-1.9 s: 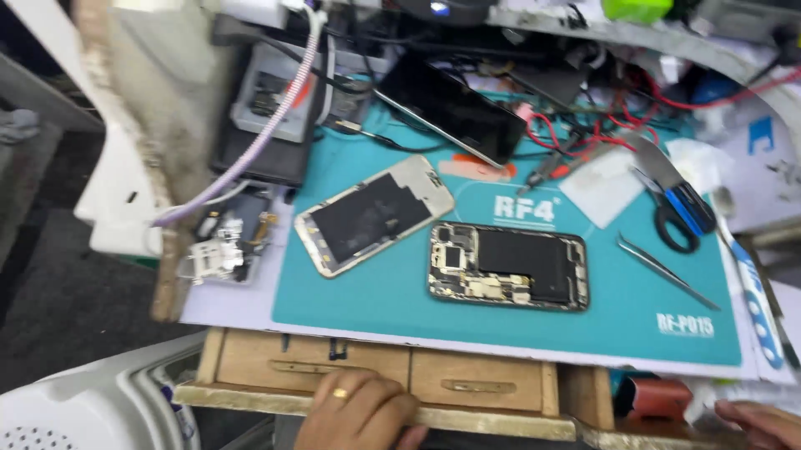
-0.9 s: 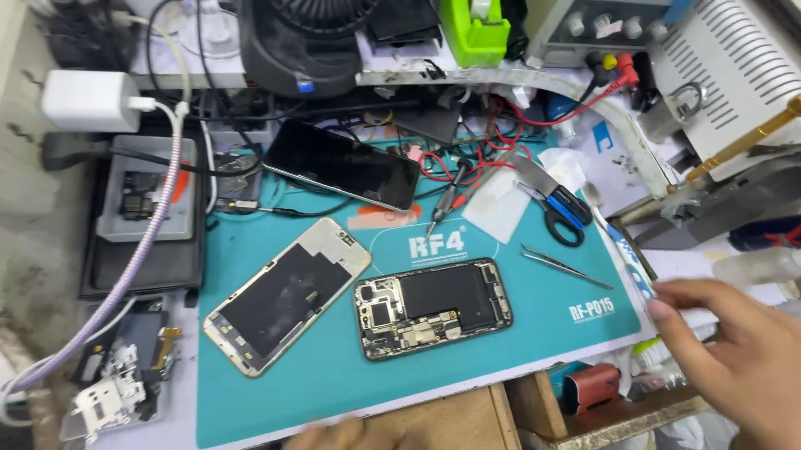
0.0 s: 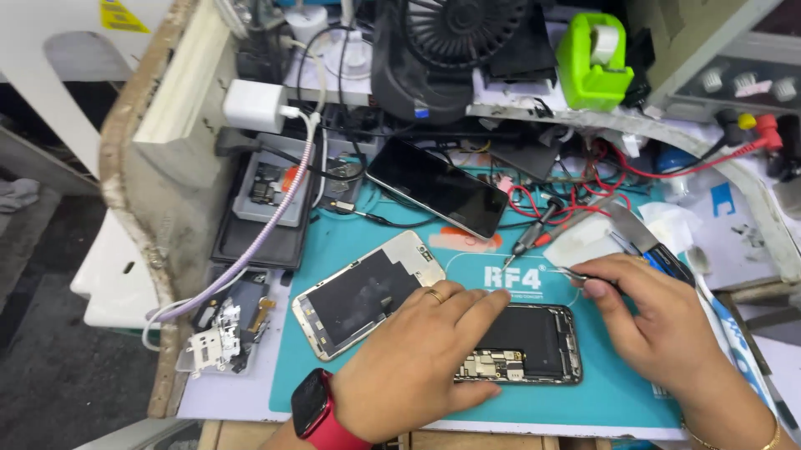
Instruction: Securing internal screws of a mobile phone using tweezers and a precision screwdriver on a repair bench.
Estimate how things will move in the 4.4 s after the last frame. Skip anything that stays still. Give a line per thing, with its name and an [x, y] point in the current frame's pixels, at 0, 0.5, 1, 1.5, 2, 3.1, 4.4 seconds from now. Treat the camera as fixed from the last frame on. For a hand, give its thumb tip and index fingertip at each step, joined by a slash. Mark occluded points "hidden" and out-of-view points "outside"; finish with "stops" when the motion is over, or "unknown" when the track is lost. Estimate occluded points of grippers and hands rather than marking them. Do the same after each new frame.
curved metal tweezers: [603, 284] [559, 298] [554, 303] [546, 296] [557, 299] stops
right hand: [591, 284]/[578, 271] [568, 305]/[550, 295] [567, 311]/[546, 305] [565, 309]/[544, 302] [575, 304]/[549, 302] [575, 311]/[547, 305] [569, 311]/[544, 301]

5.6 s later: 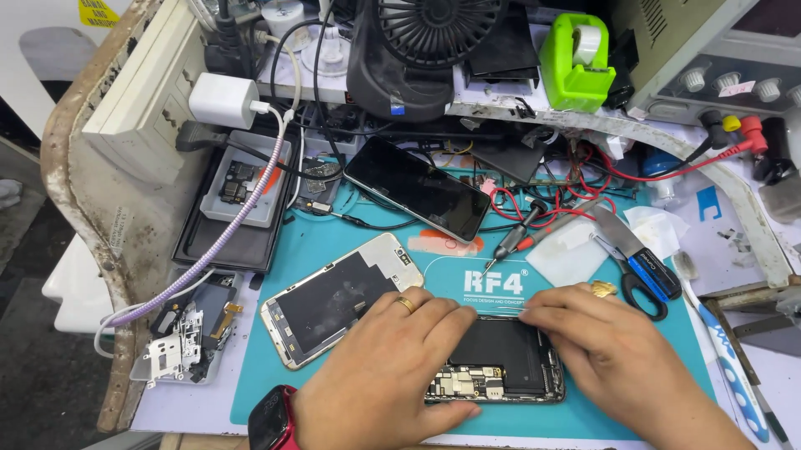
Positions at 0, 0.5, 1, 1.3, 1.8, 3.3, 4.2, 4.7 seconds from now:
curved metal tweezers: [531, 316] [550, 304] [556, 299] [555, 296] [539, 316] [538, 316] [594, 317] [595, 313]
left hand: [476, 418]/[470, 322] [438, 428]/[428, 339] outside/[480, 299] outside/[478, 299] [470, 418]/[471, 298] [488, 400]/[477, 308] [488, 407]/[476, 315] [477, 409]/[472, 318]
right hand: [550, 329]/[527, 318] [566, 320]/[549, 311] [570, 315]/[553, 303] [571, 316]/[553, 302] [555, 329]/[533, 322] [556, 323]/[533, 314] [586, 325]/[582, 318] [590, 316]/[583, 312]

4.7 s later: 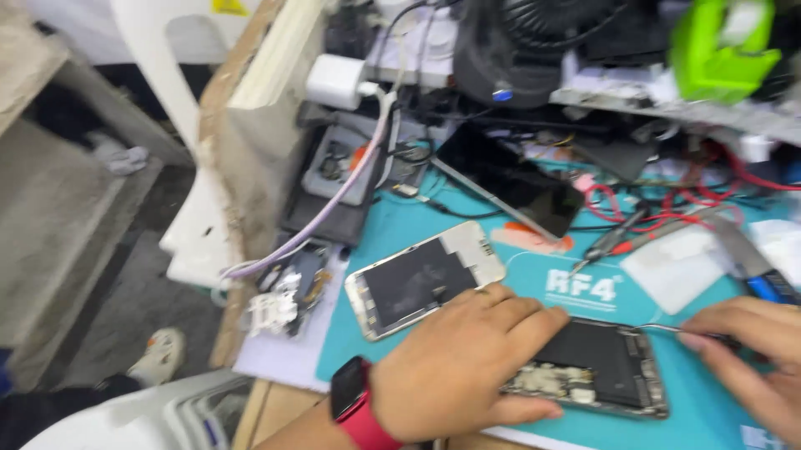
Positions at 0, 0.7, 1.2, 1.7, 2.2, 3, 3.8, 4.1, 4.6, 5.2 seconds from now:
curved metal tweezers: [698, 335] [686, 338] [685, 343] [684, 343] [693, 341] [689, 340] [682, 337] [682, 338] [703, 331] [703, 311]
left hand: [562, 412]/[562, 319] [540, 417]/[552, 316] [540, 415]/[554, 315] [541, 414]/[555, 315] [542, 414]/[556, 318] [562, 406]/[559, 318] [562, 406]/[559, 318] [546, 416]/[560, 322] [548, 418]/[566, 325] [557, 409]/[560, 324]
right hand: [692, 337]/[683, 331] [677, 340]/[674, 339] [675, 343]/[675, 343] [676, 344]/[673, 344] [688, 345]/[686, 348] [691, 345]/[684, 345] [680, 344]/[673, 343] [678, 343]/[670, 342] [685, 337]/[682, 324] [691, 317]/[680, 290]

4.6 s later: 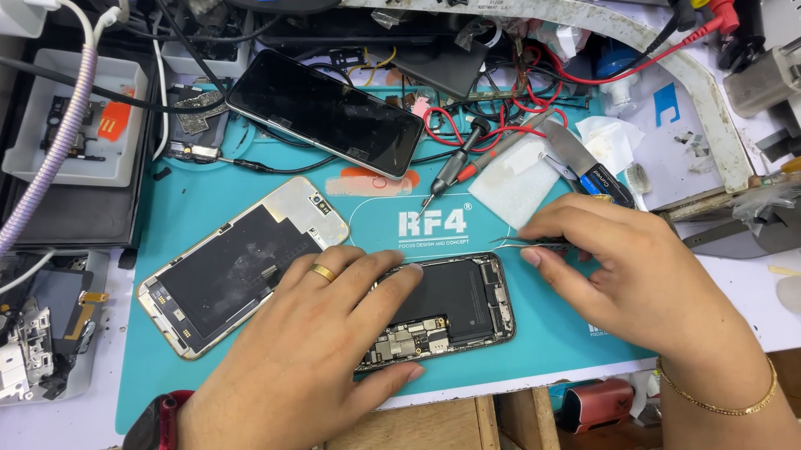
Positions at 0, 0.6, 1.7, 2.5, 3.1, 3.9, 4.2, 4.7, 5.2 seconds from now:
opened phone body with cracked grey back: [427, 311] [438, 310] [421, 300] [418, 304] [427, 302] [425, 311] [423, 295] [398, 284] [395, 284]
curved metal tweezers: [543, 244] [542, 223] hidden hidden [548, 244] [517, 263] [610, 234] [537, 274] [508, 309]
left hand: [420, 375]/[419, 274] [423, 367]/[411, 276] [404, 342]/[389, 241] [406, 342]/[395, 247] [415, 358]/[403, 261] [422, 364]/[415, 277] [402, 335]/[401, 263] [345, 260]/[420, 237] [338, 264]/[428, 241]
right hand: [529, 255]/[526, 242] [533, 232]/[521, 207] [544, 288]/[521, 274] [535, 287]/[514, 286] [521, 245]/[521, 225] [517, 274]/[507, 258] [609, 244]/[568, 219] [527, 271]/[512, 243] [509, 316]/[495, 291]

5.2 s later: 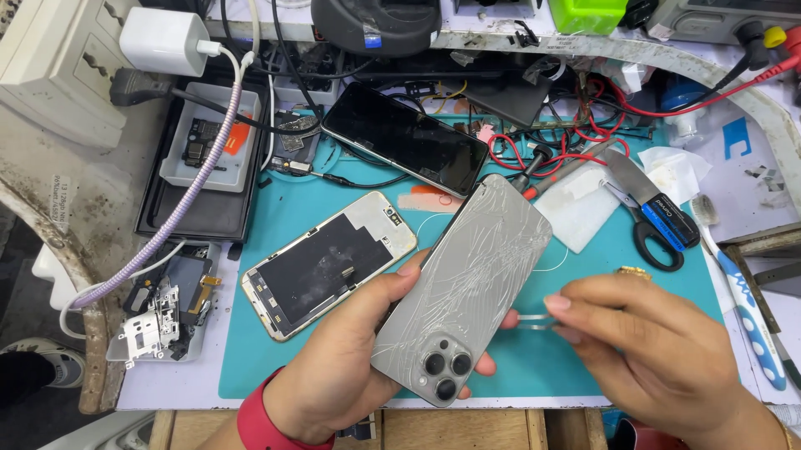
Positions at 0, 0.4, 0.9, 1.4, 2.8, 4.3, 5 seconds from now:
opened phone body with cracked grey back: [462, 290] [465, 292] [461, 287] [462, 286] [465, 297] [477, 341] [480, 337]
curved metal tweezers: [567, 324] [551, 356] [509, 381] [505, 381] [658, 283] [646, 271] [653, 275]
left hand: [415, 268]/[492, 255] [415, 265]/[496, 256] [414, 264]/[491, 255] [416, 265]/[488, 249] [407, 269]/[502, 262] [450, 294]/[519, 292] [449, 287]/[518, 294]
right hand: [567, 330]/[555, 305] [561, 361]/[549, 336] [518, 383]/[500, 369] [522, 384]/[498, 373] [674, 269]/[628, 304] [665, 220]/[631, 234] [674, 230]/[659, 252]

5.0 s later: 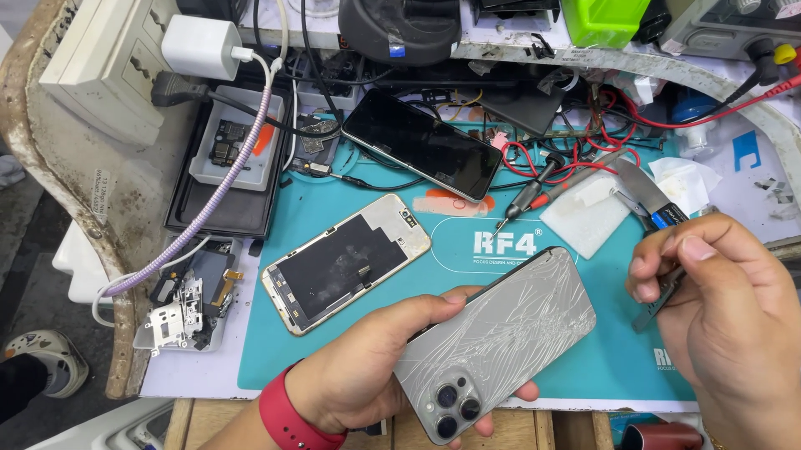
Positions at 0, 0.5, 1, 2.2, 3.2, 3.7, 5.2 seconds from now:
opened phone body with cracked grey back: [494, 342] [503, 348] [499, 331] [496, 321] [497, 327] [496, 328] [490, 328]
curved metal tweezers: [666, 288] [667, 285] [625, 261] [648, 244] [586, 279] [580, 281] [575, 280]
left hand: [466, 293]/[532, 302] [468, 314]/[534, 302] [465, 303]/[521, 286] [471, 372]/[512, 280] [490, 361]/[495, 259] [490, 384]/[508, 283] [464, 399]/[486, 271]
right hand: [687, 244]/[672, 265] [698, 237]/[665, 258] [611, 261]/[608, 249] [630, 244]/[621, 223] [582, 285]/[571, 276] [582, 283]/[569, 277] [576, 281]/[562, 276]

